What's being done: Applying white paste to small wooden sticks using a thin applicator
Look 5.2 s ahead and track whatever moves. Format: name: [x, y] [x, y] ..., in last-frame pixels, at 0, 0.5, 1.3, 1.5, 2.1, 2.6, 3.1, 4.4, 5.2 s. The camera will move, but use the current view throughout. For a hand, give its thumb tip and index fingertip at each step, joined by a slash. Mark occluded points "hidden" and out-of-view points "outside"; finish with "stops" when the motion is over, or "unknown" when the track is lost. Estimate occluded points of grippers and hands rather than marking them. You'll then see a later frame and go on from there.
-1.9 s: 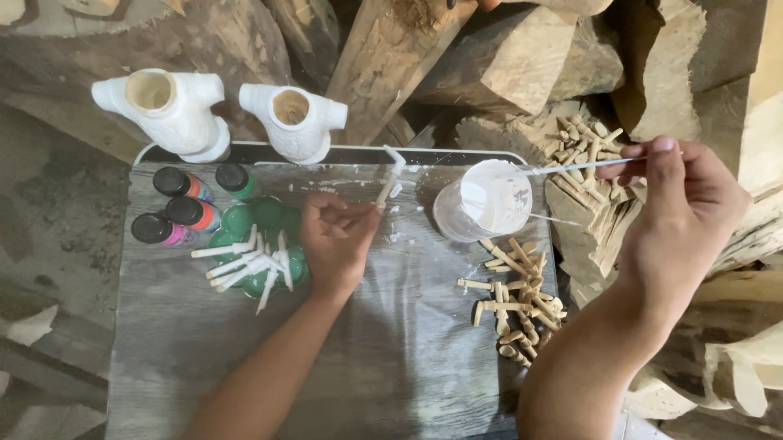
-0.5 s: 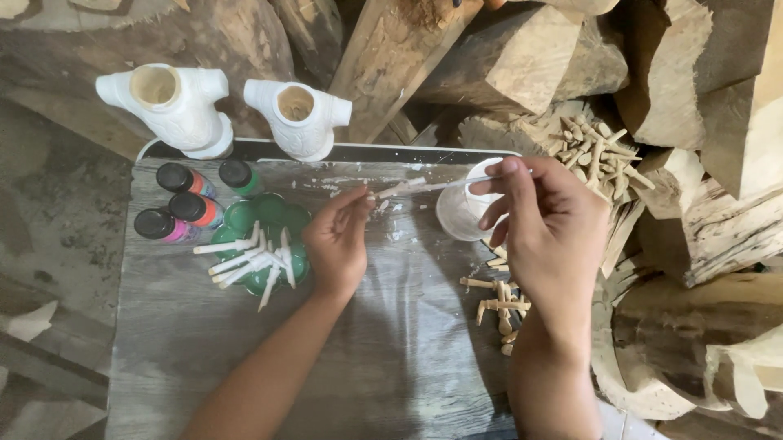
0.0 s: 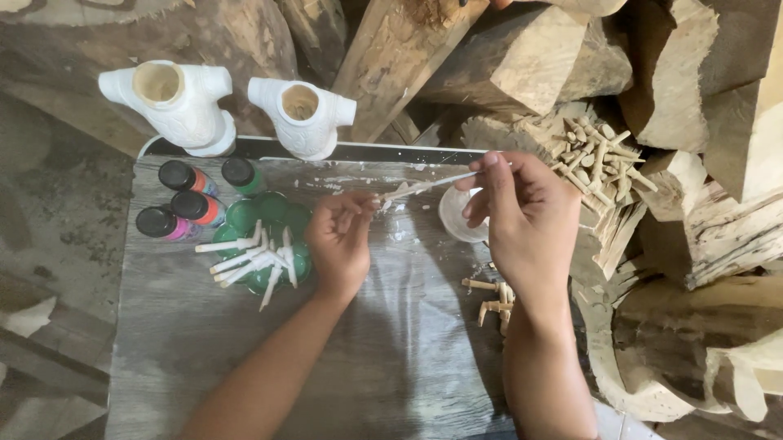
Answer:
thin applicator brush: [450, 178] [457, 175] [456, 172] [453, 175] [455, 181] [458, 179] [461, 182] stops
left hand: [372, 208]/[361, 212] [371, 206]/[355, 214] [363, 200]/[345, 214] [363, 203]/[350, 204] [362, 202]/[344, 210] [363, 197]/[341, 207] [366, 199]/[346, 209] [365, 199]/[371, 192] [366, 200]/[374, 196]
right hand: [491, 157]/[471, 173] [500, 152]/[481, 172] [490, 157]/[473, 166] [467, 162]/[456, 174] [468, 172]/[451, 175] [470, 166]/[459, 171] [470, 173]/[462, 180] [499, 165]/[482, 172] [508, 164]/[488, 170]

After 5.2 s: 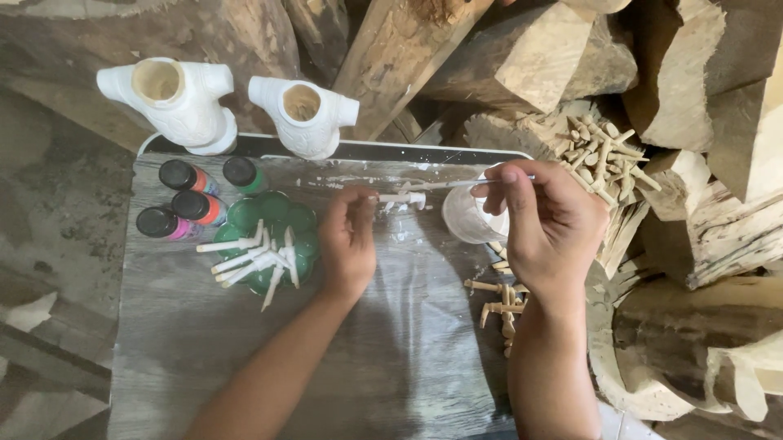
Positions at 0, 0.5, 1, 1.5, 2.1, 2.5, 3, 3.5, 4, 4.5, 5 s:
bent wooden stick with white coating: [403, 198] [409, 178] [400, 171] [400, 172] [397, 170] stops
thin applicator brush: [470, 183] [469, 179] [463, 184] [457, 183] [457, 189] [455, 188] [465, 176] [454, 190] [463, 178] [449, 191] [457, 178]
left hand: [368, 201]/[375, 196] [383, 201]/[383, 193] [387, 205]/[379, 193] [387, 205]/[379, 193] [382, 207]/[375, 195] [385, 207]/[376, 194] [385, 206]/[377, 197] [387, 206]/[377, 204] [387, 206]/[372, 214] [388, 205]/[369, 221] [386, 205]/[366, 219]
right hand: [513, 166]/[493, 172] [507, 162]/[491, 170] [474, 171]/[463, 176] [467, 174]/[457, 179] [471, 177]/[459, 185] [465, 180]/[457, 187] [487, 170]/[472, 173] [469, 182]/[457, 189] [477, 171]/[463, 175] [458, 184]/[447, 190] [464, 176]/[455, 178]

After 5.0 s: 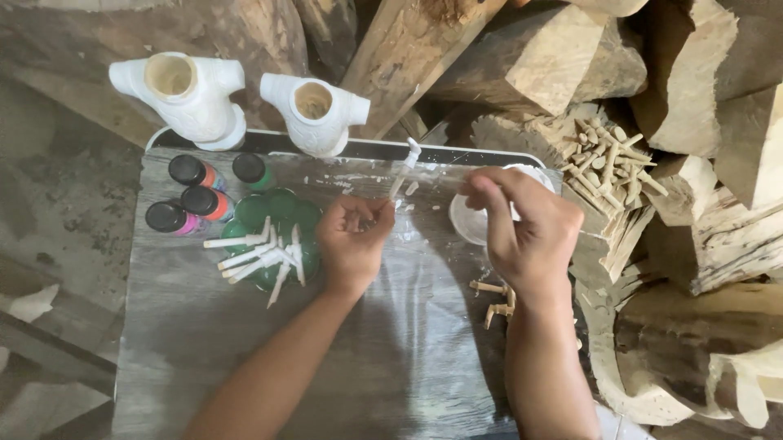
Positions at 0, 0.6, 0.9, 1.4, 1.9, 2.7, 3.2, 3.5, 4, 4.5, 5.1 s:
thin applicator brush: [470, 181] [464, 184] [463, 184] [470, 187] [466, 182] [466, 188] [485, 170] [589, 174] [545, 182] [609, 172] [519, 176]
left hand: [395, 205]/[374, 219] [395, 205]/[372, 216] [393, 206]/[371, 216] [394, 206]/[368, 213] [388, 204]/[356, 208] [388, 204]/[351, 209] [387, 205]/[349, 210] [389, 206]/[357, 210] [389, 206]/[357, 209] [391, 207]/[360, 210] [392, 207]/[364, 211]
right hand: [477, 179]/[468, 180] [468, 183]/[461, 187] [469, 181]/[461, 186] [482, 181]/[469, 188] [481, 175]/[469, 181] [479, 177]/[468, 185] [514, 163]/[494, 168] [677, 176]/[638, 177] [554, 176]/[541, 184] [676, 151]/[648, 158] [579, 163]/[558, 168]

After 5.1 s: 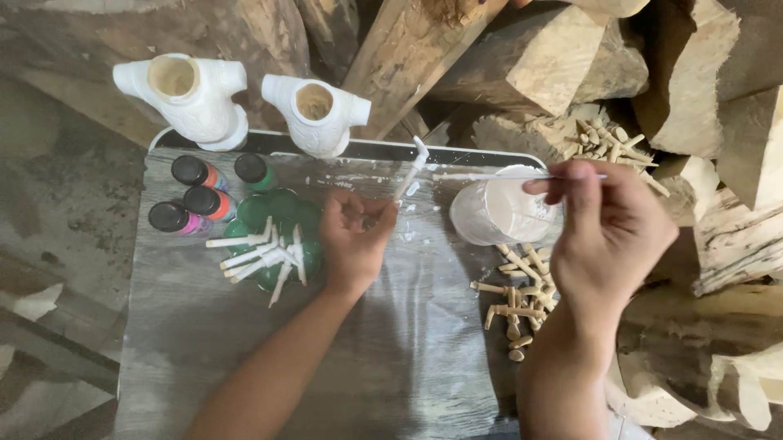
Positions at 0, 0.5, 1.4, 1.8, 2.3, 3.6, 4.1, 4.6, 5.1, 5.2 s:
thin applicator brush: [519, 177] [464, 183] [465, 186] [470, 183] [466, 179] [475, 175] [461, 185] [476, 177] [475, 181] [467, 183]
right hand: [578, 164]/[557, 169] [497, 167]/[481, 182] [485, 176]/[470, 188] [499, 170]/[480, 184] [491, 166]/[478, 174] [511, 166]/[495, 170] [488, 174]/[473, 185] [501, 169]/[485, 177] [493, 176]/[480, 183] [484, 179]/[471, 188]

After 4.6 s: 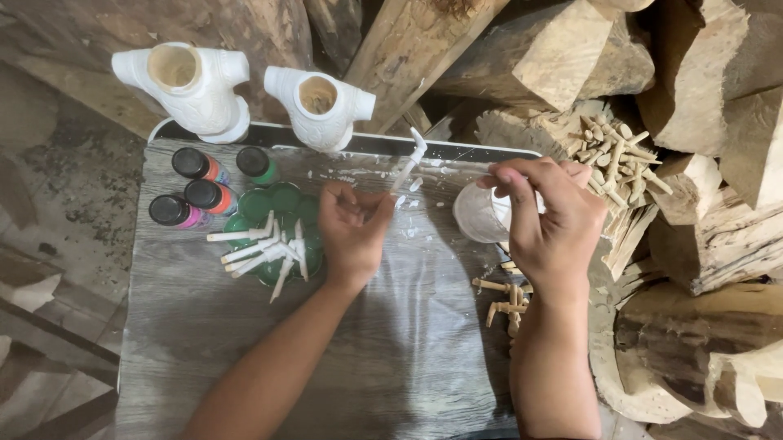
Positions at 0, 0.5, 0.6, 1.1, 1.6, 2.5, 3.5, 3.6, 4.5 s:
thin applicator brush: [482, 174] [481, 178] [473, 180] [477, 174] [464, 184] [467, 184] [468, 181] [475, 171] [482, 176]
right hand: [508, 166]/[491, 174] [500, 173]/[487, 180] [491, 176]/[477, 185] [502, 169]/[483, 177] [489, 176]/[473, 187] [493, 176]/[478, 181] [488, 174]/[476, 178] [500, 166]/[488, 171] [500, 170]/[487, 173]

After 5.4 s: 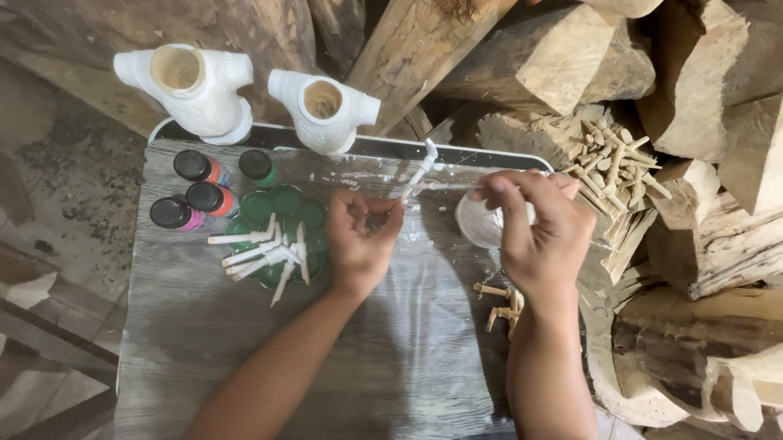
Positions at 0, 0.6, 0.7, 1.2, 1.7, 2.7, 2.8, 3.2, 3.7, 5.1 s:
thin applicator brush: [475, 187] [479, 184] [484, 185] [473, 187] [472, 195] [469, 196] [472, 188] [488, 180] [564, 180] [530, 200]
left hand: [401, 208]/[367, 210] [400, 208]/[364, 209] [398, 206]/[362, 208] [396, 203]/[355, 201] [394, 205]/[352, 201] [395, 205]/[353, 202] [394, 205]/[353, 202] [394, 204]/[353, 202] [393, 207]/[358, 202] [397, 205]/[365, 204]
right hand: [498, 177]/[483, 183] [504, 178]/[491, 185] [510, 177]/[495, 183] [499, 181]/[483, 188] [507, 189]/[486, 197] [489, 194]/[475, 198] [497, 185]/[480, 193] [519, 176]/[501, 182] [618, 187]/[597, 178] [523, 283]/[544, 218]

